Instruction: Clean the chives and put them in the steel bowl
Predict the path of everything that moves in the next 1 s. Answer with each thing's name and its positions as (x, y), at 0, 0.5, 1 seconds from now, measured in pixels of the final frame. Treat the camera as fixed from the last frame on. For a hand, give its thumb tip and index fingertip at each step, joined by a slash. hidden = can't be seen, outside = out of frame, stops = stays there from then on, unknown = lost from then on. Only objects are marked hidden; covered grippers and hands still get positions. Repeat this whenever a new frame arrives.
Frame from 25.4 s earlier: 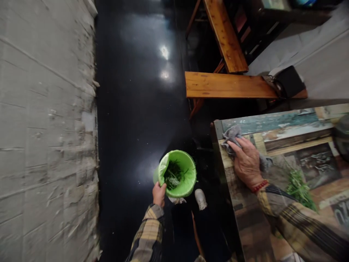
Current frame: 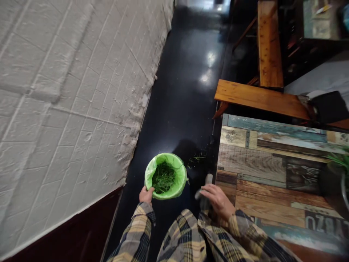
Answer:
gray cleaning cloth: (205, 194) (238, 142) (238, 140)
small trash bin with green liner: (166, 176) (184, 158) hidden
pile of chive scraps: (164, 178) (183, 158) hidden
left hand: (154, 187)/(153, 185) (180, 164)/(178, 164) unknown
right hand: (214, 190)/(203, 184) (236, 152)/(238, 143) (237, 150)/(238, 140)

